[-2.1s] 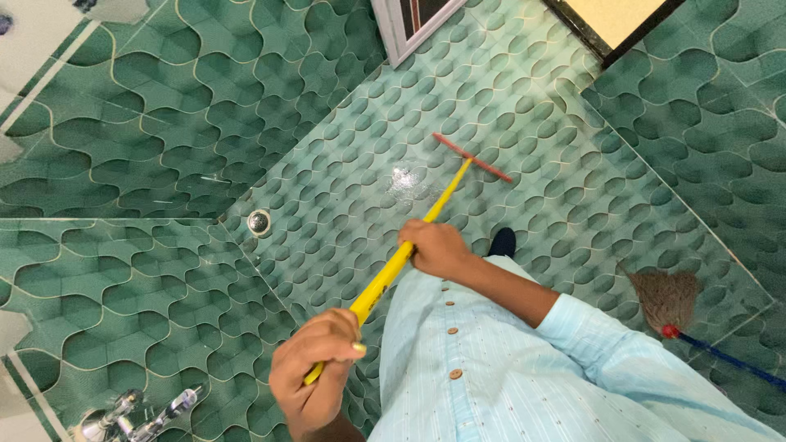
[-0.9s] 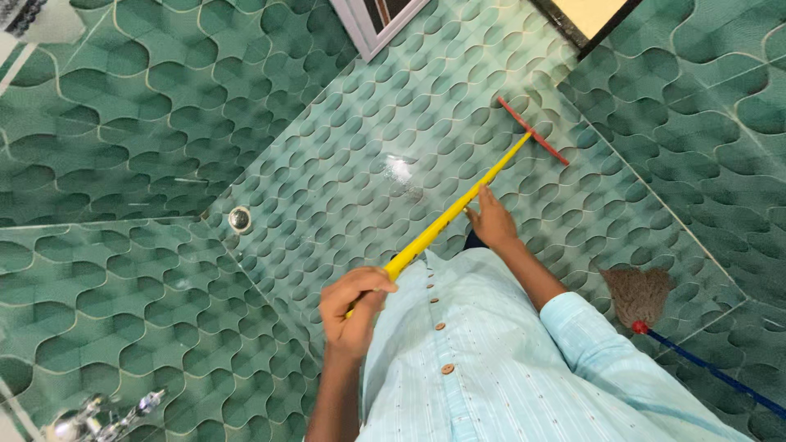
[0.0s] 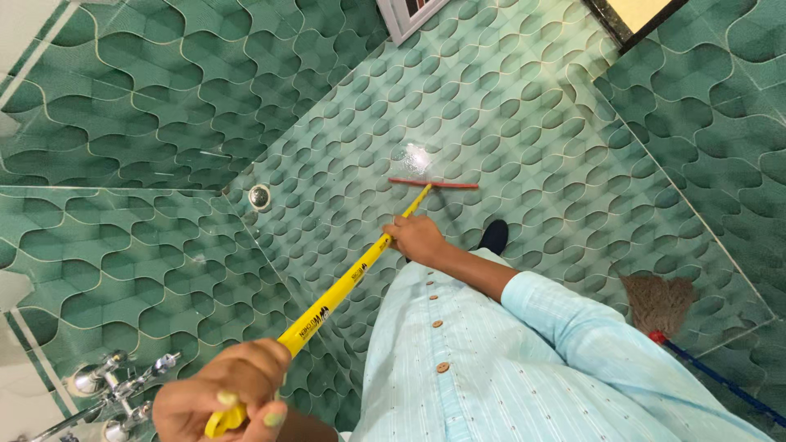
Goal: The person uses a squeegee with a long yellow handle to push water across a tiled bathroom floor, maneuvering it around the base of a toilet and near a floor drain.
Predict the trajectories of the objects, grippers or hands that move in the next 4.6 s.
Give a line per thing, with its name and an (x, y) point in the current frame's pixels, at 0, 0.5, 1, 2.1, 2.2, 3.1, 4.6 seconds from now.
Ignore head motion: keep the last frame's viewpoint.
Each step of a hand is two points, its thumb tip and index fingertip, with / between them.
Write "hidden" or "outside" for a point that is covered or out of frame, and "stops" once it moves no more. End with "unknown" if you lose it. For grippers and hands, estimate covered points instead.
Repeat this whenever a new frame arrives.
yellow-handled squeegee with red blade: (373, 253) (455, 195) (461, 205) (394, 237) (418, 223) (350, 253) (370, 247)
left hand: (279, 404)/(222, 395) (399, 303)/(401, 288) (420, 295)/(401, 295) (318, 365)/(304, 357) (361, 333)/(343, 326) (257, 375)/(255, 377) (282, 363)/(278, 363)
right hand: (389, 246)/(386, 231) (474, 181)/(473, 163) (480, 190)/(487, 179) (426, 213)/(424, 203) (450, 196)/(446, 183) (390, 223)/(386, 214) (413, 219)/(409, 209)

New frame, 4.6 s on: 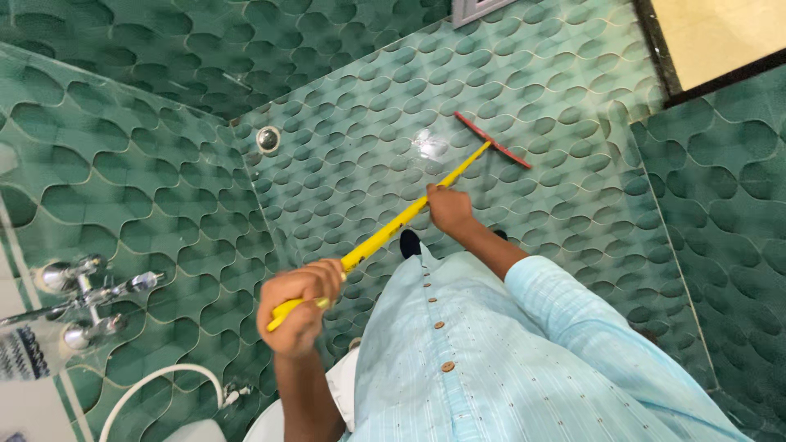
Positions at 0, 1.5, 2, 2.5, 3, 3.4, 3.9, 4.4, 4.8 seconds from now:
yellow-handled squeegee with red blade: (400, 221) (561, 202) (592, 192) (431, 186) (332, 198) (393, 225) (562, 272) (535, 265) (437, 256)
left hand: (315, 313)/(305, 312) (521, 264)/(503, 246) (585, 232)/(567, 214) (342, 222)/(325, 205) (187, 243)/(176, 222) (264, 295)/(247, 276) (508, 357)/(493, 344) (478, 336)/(467, 324) (358, 346)/(345, 327)
right hand: (435, 205)/(435, 194) (574, 194)/(578, 184) (597, 192)/(598, 185) (467, 193)/(470, 182) (383, 201)/(388, 190) (431, 222)/(439, 207) (576, 248)/(582, 241) (546, 248)/(558, 237) (455, 240)/(464, 235)

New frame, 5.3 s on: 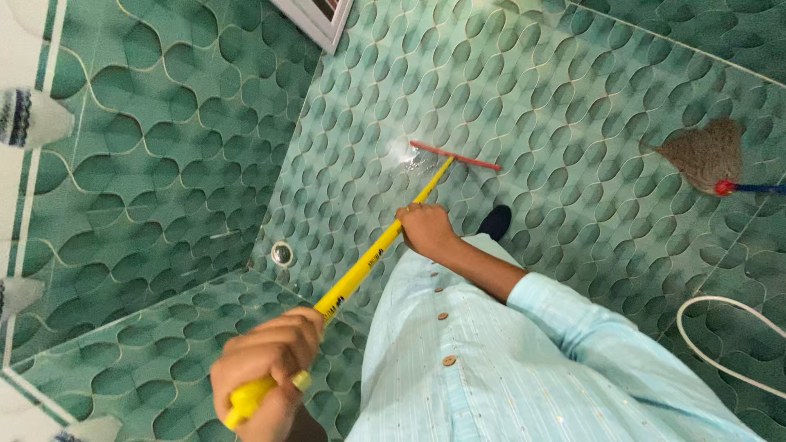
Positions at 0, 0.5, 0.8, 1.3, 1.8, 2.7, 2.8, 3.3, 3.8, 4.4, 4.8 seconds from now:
yellow-handled squeegee with red blade: (375, 253) (493, 195) (620, 153) (650, 165) (554, 220) outside outside outside (666, 147) (449, 177) (364, 159)
left hand: (297, 400)/(274, 391) (463, 322)/(437, 316) (644, 253)/(616, 253) (713, 264)/(704, 257) (672, 321)/(656, 320) outside outside (768, 111)/outside (619, 169)/(639, 159) (440, 183)/(452, 191) (368, 160)/(370, 175)
right hand: (406, 230)/(404, 223) (500, 173)/(500, 154) (609, 125)/(606, 117) (619, 144)/(620, 133) (516, 197)/(520, 195) (748, 151)/outside (785, 119)/outside outside (711, 184)/(664, 191) (357, 215)/(348, 192) (228, 163)/(233, 145)

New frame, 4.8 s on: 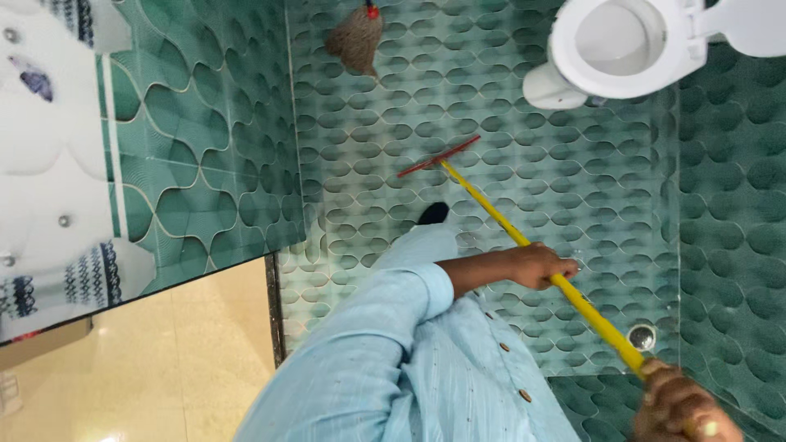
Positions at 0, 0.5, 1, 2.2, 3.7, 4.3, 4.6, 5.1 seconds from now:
yellow-handled squeegee with red blade: (567, 289) (510, 179) (455, 30) (502, 173) (528, 56) (500, 146) (496, 191) (499, 158)
left hand: (551, 286)/(567, 277) (500, 175)/(513, 166) (457, 49)/(458, 47) (493, 180)/(506, 171) (522, 70)/(520, 69) (492, 152)/(494, 150) (487, 191)/(493, 187) (495, 159)/(497, 156)
right hand: (704, 417)/(666, 420) (517, 276)/(532, 267) (442, 62)/(452, 52) (525, 246)/(524, 245) (534, 73)/(533, 74) (505, 180)/(503, 183) (498, 263)/(496, 261) (495, 215)/(499, 212)

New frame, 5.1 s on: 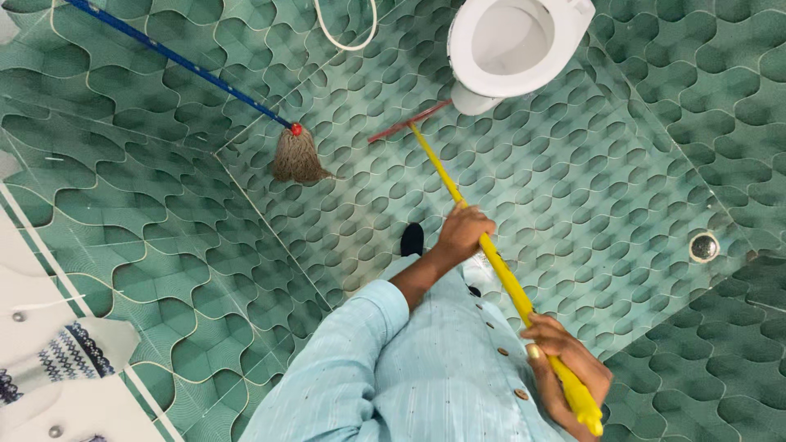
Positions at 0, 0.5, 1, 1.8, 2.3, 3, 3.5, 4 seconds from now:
yellow-handled squeegee with red blade: (495, 258) (475, 248) (552, 307) (547, 294) (558, 286) (568, 322) (464, 267) (486, 274)
left hand: (487, 236)/(487, 234) (462, 224)/(462, 224) (527, 283)/(537, 284) (525, 263)/(530, 263) (541, 262)/(540, 262) (548, 307)/(551, 301) (456, 254)/(453, 253) (470, 260)/(474, 260)
right hand: (532, 348)/(535, 346) (516, 316)/(521, 312) (633, 410)/(630, 410) (577, 401)/(586, 398) (602, 383)/(602, 380) outside/(638, 439) (519, 355)/(520, 349) (555, 363)/(554, 357)

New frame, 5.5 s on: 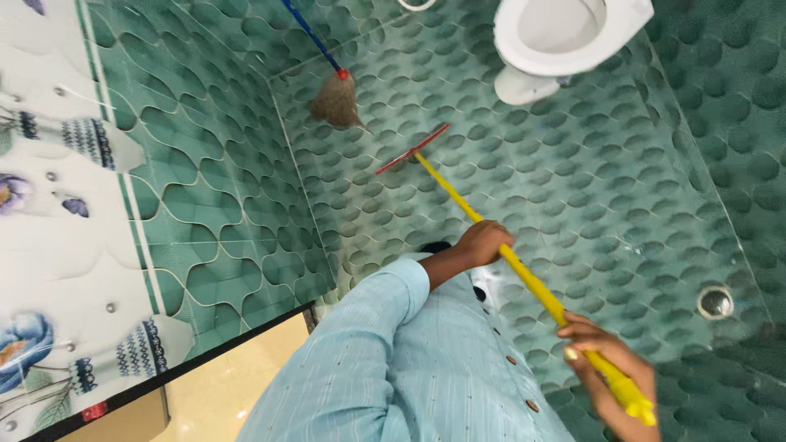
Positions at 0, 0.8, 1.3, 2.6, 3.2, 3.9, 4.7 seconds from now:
yellow-handled squeegee with red blade: (516, 265) (578, 324) (663, 392) (555, 259) (570, 375) (635, 190) (624, 191)
left hand: (499, 252)/(503, 249) (553, 304)/(567, 307) (641, 386)/(664, 393) (541, 263)/(549, 261) (552, 363)/(563, 366) (611, 201)/(615, 201) (599, 206)/(602, 205)
right hand: (567, 357)/(570, 348) outside/(664, 432) outside (573, 348)/(575, 337) outside (610, 215)/(636, 204) (597, 225)/(617, 210)

